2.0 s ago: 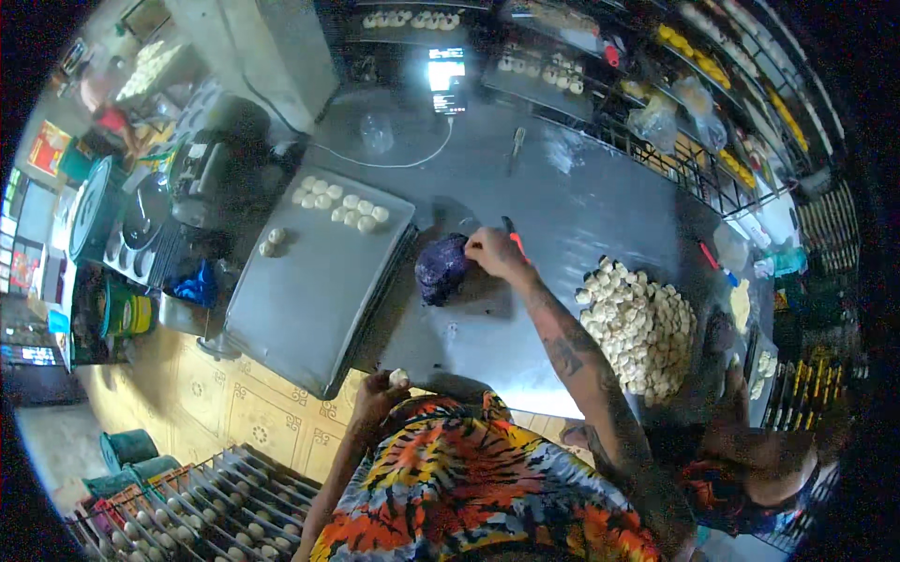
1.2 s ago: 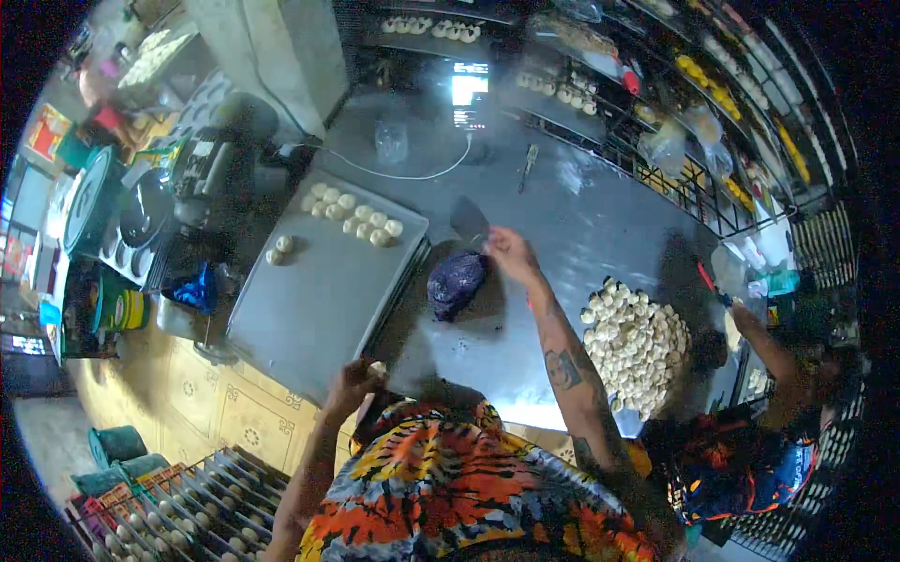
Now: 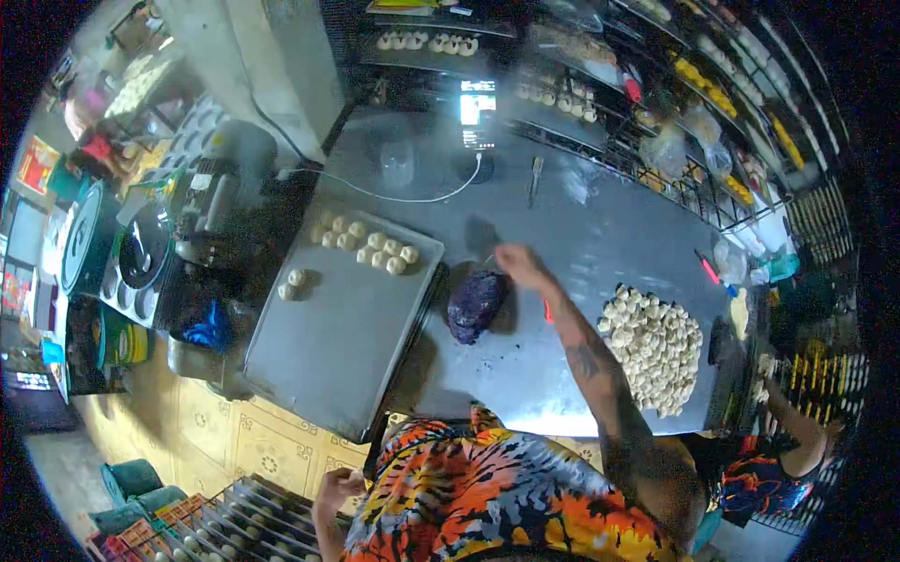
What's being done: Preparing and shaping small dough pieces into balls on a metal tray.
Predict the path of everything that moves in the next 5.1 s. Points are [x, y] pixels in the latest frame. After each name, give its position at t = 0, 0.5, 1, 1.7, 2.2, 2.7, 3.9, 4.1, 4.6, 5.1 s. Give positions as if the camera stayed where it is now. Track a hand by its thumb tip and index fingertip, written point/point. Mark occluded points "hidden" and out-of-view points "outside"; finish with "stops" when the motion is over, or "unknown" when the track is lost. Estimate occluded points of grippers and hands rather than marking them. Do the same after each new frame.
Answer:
small white dough piece: [356, 478] [386, 445] [427, 398] [449, 383] [450, 366] [470, 376] [347, 348] [285, 279] [301, 290] [303, 287]
left hand: [348, 474]/[350, 471] [395, 445]/[397, 446] [427, 395]/[426, 396] [443, 377]/[447, 378] [446, 368]/[447, 368] [467, 373]/[466, 366] [353, 353]/[356, 343] [309, 297]/[309, 277] [310, 306]/[318, 288] [475, 372]/[476, 359]
right hand: [501, 262]/[494, 255] [499, 285]/[488, 277] [505, 289]/[500, 277] [492, 332]/[488, 325] [470, 376]/[466, 363] [481, 373]/[478, 361] [377, 353]/[372, 343] [388, 357]/[391, 336] [526, 369]/[527, 350] [546, 339]/[545, 335]

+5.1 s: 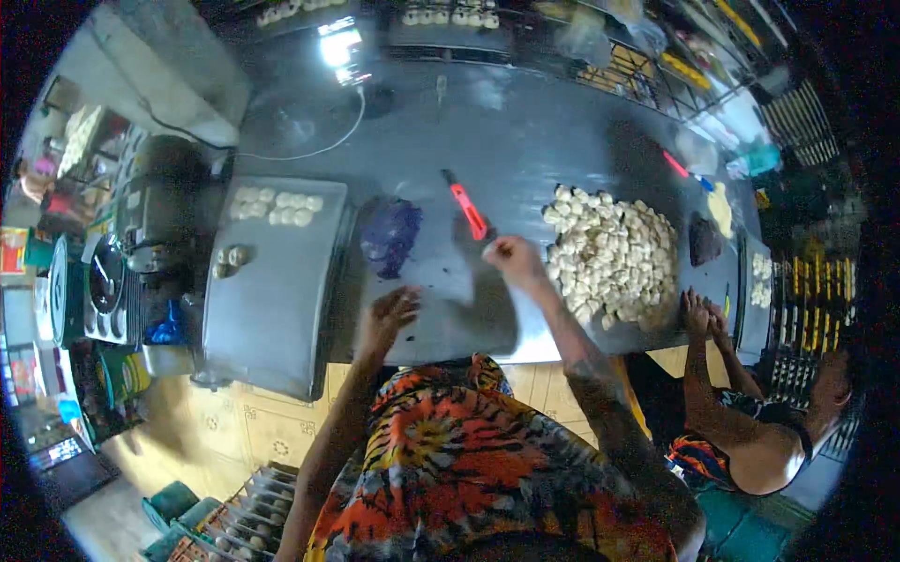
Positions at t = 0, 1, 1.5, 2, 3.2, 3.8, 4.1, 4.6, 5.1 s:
small white dough piece: [489, 251] [358, 331] [407, 299] [387, 303] [367, 308] [223, 273] [228, 280] [230, 272] [230, 272]
left hand: [410, 304]/[413, 291] [367, 340]/[368, 339] [393, 306]/[403, 314] [390, 313]/[391, 309] [367, 317]/[368, 302] [238, 284]/[234, 263] [243, 295]/[236, 272] [293, 423]/[283, 410] [296, 414]/[292, 405]
right hand: [492, 259]/[491, 255] [432, 233]/[428, 221] [410, 299]/[411, 292] [400, 315]/[399, 298] [376, 309]/[373, 303] [320, 268]/[314, 251] [379, 130]/[388, 111] [359, 83]/[372, 69] [454, 114]/[461, 101]

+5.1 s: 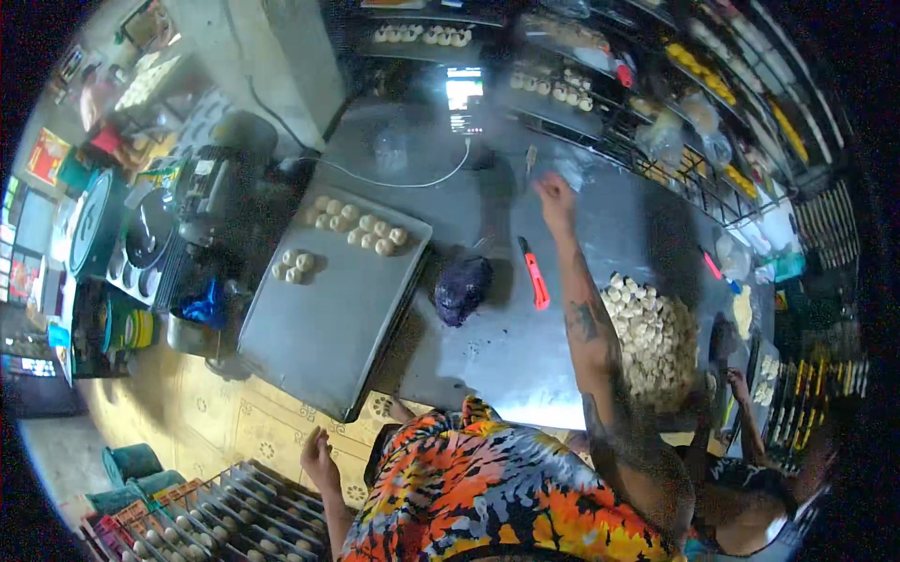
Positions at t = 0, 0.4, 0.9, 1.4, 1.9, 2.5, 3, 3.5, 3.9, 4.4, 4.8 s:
small white dough piece: hidden hidden [599, 342] [614, 332] [405, 348] [406, 390] [406, 358] [443, 377] [449, 359] [447, 348] [464, 371]
left hand: [323, 430]/[319, 420] [328, 393]/[329, 378] [414, 388]/[421, 378] [461, 371]/[466, 354] [404, 364]/[407, 354] [405, 396]/[405, 395] [410, 368]/[409, 364] [438, 381]/[436, 380] [437, 341]/[441, 348] [449, 353]/[447, 346] [456, 366]/[461, 364]
right hand: [538, 187]/[546, 176] [604, 336]/[611, 323] [596, 348]/[597, 335] [607, 333]/[612, 326] [495, 300]/[497, 280] [491, 296]/[486, 277] [498, 297]/[492, 289] [490, 294]/[487, 286] [471, 330]/[472, 325] [463, 351]/[461, 342] [473, 368]/[472, 361]

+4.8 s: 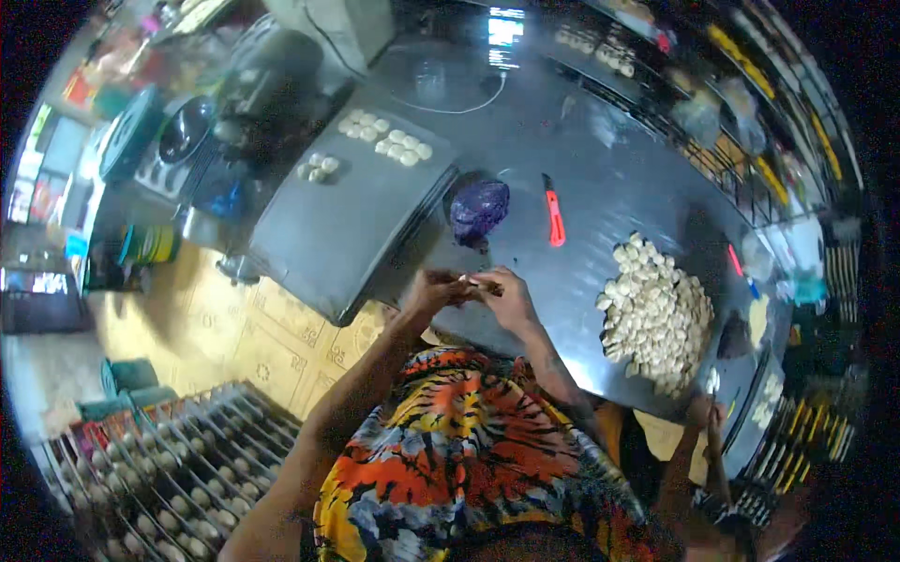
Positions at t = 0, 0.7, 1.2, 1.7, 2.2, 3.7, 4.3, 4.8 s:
small white dough piece: [467, 280] [417, 245] [340, 164] [343, 170] stops
small white dough piece: hidden hidden hidden hidden [489, 283] [483, 263] [472, 274] [477, 299]
left hand: [462, 285]/[466, 285] [413, 251]/[414, 234] [346, 185]/[350, 171] [356, 195]/[362, 175] [461, 273]/[464, 263] [480, 272]/[477, 278] [471, 282]/[468, 280] [465, 306]/[470, 297]
right hand: [478, 290]/[478, 282] [432, 250]/[431, 248] [390, 220]/[390, 206] [556, 294]/[565, 281] [492, 288]/[493, 279] [482, 274]/[481, 264] [477, 284]/[481, 272] [481, 302]/[482, 298]

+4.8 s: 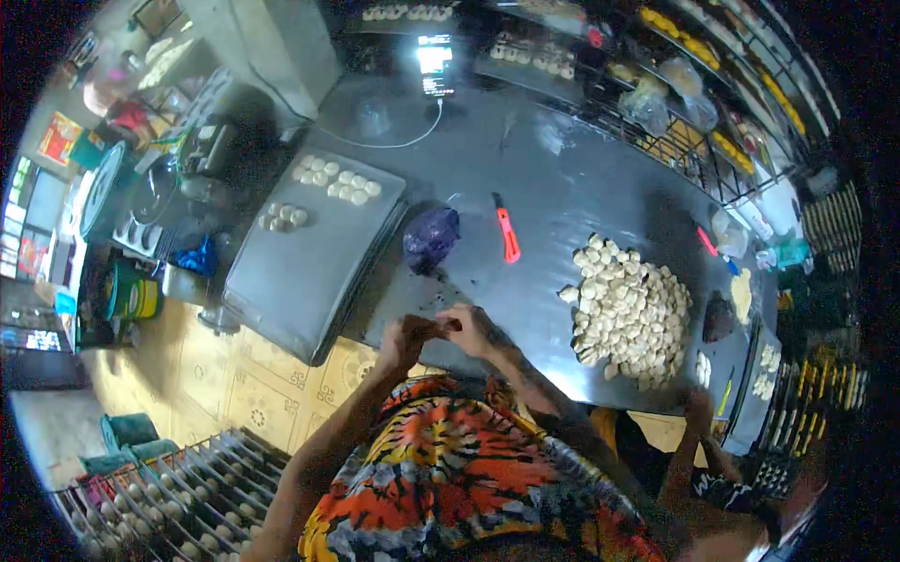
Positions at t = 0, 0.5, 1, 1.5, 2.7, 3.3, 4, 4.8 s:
small white dough piece: [437, 326] [378, 288] [288, 218] [287, 228] stops
small white dough piece: hidden hidden hidden [568, 297] [374, 306] [395, 343] [412, 291] [447, 312]
left hand: [429, 334]/[433, 325] [377, 299]/[377, 285] [294, 239]/[299, 225] [336, 271]/[341, 257] [369, 312]/[374, 313] [403, 344]/[405, 342] [418, 306]/[421, 304] [444, 319]/[448, 313]
right hand: [443, 328]/[443, 324] [395, 294]/[389, 288] [384, 300]/[383, 282] [568, 300]/[569, 298] [448, 267]/[450, 263] [442, 264]/[443, 259] [439, 302]/[440, 297] [454, 322]/[450, 309]

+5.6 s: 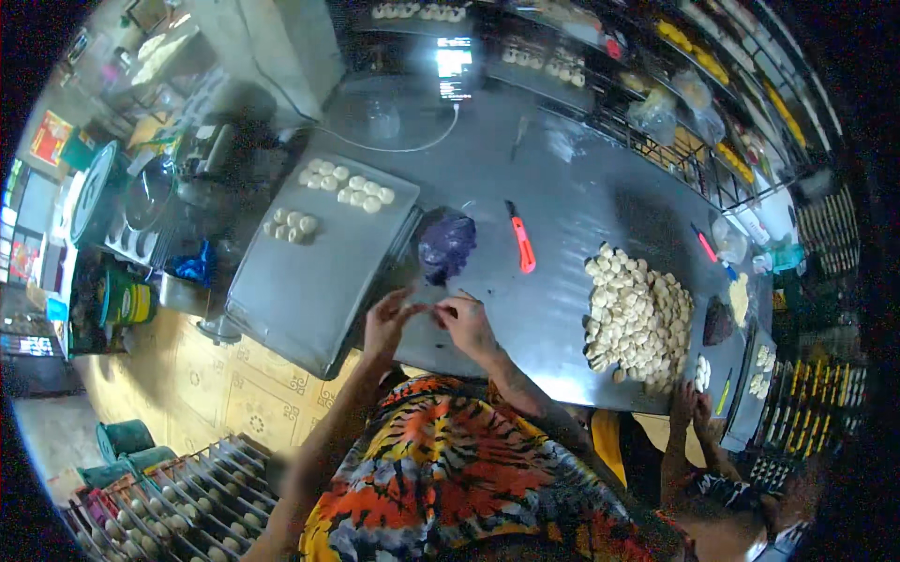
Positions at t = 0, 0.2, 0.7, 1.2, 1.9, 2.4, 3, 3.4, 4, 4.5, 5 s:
small white dough piece: [430, 308] [378, 297] [322, 252] [328, 234] stops
small white dough piece: hidden hidden hidden [592, 333] [570, 328] [379, 303] [400, 337] [410, 340] [395, 319] [417, 324] [436, 309]
left hand: [416, 313]/[419, 301] [377, 305]/[381, 297] [329, 259]/[330, 251] [336, 253]/[338, 234] [456, 337]/[463, 324] [384, 309]/[384, 305] [403, 345]/[403, 338] [416, 350]/[412, 340] [395, 329]/[395, 323] [420, 321]/[426, 324] [442, 318]/[442, 318]
right hand: [436, 317]/[435, 311] [398, 301]/[394, 298] [388, 283]/[385, 271] [578, 332]/[583, 317] [543, 327]/[543, 321] [479, 241]/[476, 225] [475, 248]/[469, 237] [477, 251]/[471, 245] [482, 259]/[478, 254] [469, 285]/[467, 282] [452, 327]/[448, 321]

